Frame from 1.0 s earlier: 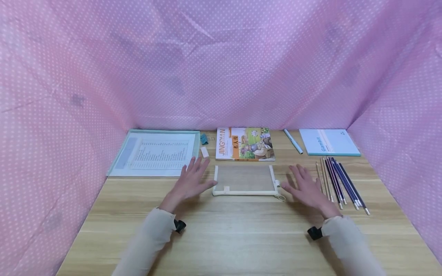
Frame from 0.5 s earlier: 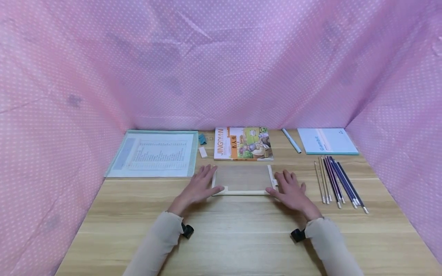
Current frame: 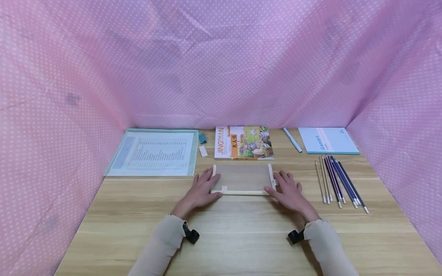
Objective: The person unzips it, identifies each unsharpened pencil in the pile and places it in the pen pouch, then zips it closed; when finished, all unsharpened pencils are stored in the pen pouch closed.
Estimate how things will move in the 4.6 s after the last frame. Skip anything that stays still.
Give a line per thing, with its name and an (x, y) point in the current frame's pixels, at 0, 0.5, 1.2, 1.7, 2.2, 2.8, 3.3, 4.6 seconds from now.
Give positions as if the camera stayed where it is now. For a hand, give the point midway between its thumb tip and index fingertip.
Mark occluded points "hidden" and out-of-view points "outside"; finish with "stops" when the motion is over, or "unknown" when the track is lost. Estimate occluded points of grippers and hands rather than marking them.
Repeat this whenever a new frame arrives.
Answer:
left hand: (219, 185) (219, 185) (244, 197) (275, 213) (277, 206) (274, 202) (275, 203) (255, 198)

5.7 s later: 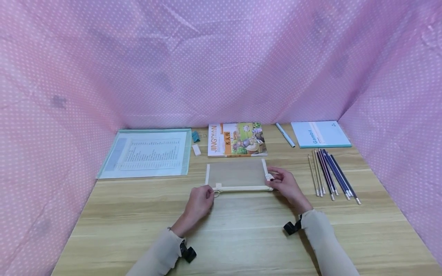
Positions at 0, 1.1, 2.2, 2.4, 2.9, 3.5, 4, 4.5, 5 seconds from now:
left hand: (211, 197) (194, 198) (232, 193) (234, 194) (234, 191) (237, 189) (239, 189) (240, 192) (239, 194)

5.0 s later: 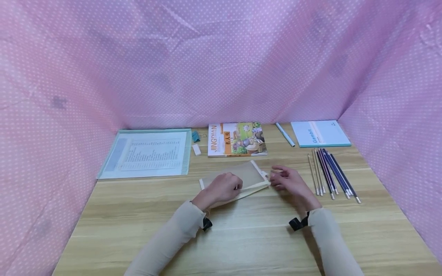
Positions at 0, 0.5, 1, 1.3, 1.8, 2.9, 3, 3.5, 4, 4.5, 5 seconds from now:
mesh zipper pen pouch: (234, 182) (228, 191) (225, 192) stops
dark blue unsharpened pencil: (345, 178) (345, 178) (345, 178) (346, 178) (349, 176) (357, 176) (352, 175) (302, 179) (258, 194) (243, 198) (239, 194)
left hand: (239, 193) (235, 193) (232, 192) stops
right hand: (272, 172) (310, 167) (352, 168) (351, 172) (353, 175) (359, 173) (355, 172) (300, 176) (256, 190) (239, 191) (238, 187)

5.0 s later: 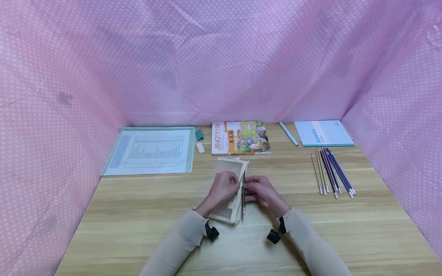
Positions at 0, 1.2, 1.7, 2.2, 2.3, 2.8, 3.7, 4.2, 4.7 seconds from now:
dark sharpened pencil: hidden hidden hidden (341, 172) (341, 172) (343, 172) (361, 173) stops
right hand: (242, 185) (250, 182) (317, 164) (352, 167) (351, 171) (351, 174) (365, 174) (352, 166) (348, 169)

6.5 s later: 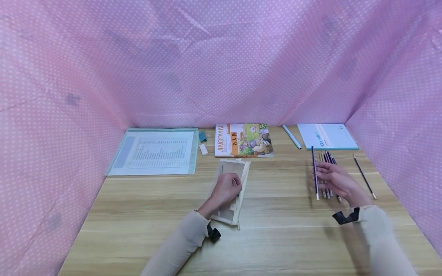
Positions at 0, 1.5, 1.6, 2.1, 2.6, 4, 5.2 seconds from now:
dark sharpened pencil: (344, 178) (344, 178) (344, 178) (344, 178) (344, 178) (344, 178) (357, 174)

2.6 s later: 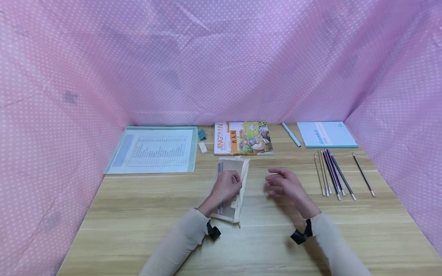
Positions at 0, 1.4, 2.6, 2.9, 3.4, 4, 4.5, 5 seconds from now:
dark sharpened pencil: (343, 176) (343, 176) (357, 172) stops
dark blue unsharpened pencil: hidden (336, 172) (336, 172) (336, 172) (336, 172) (339, 172) (343, 173) (347, 173)

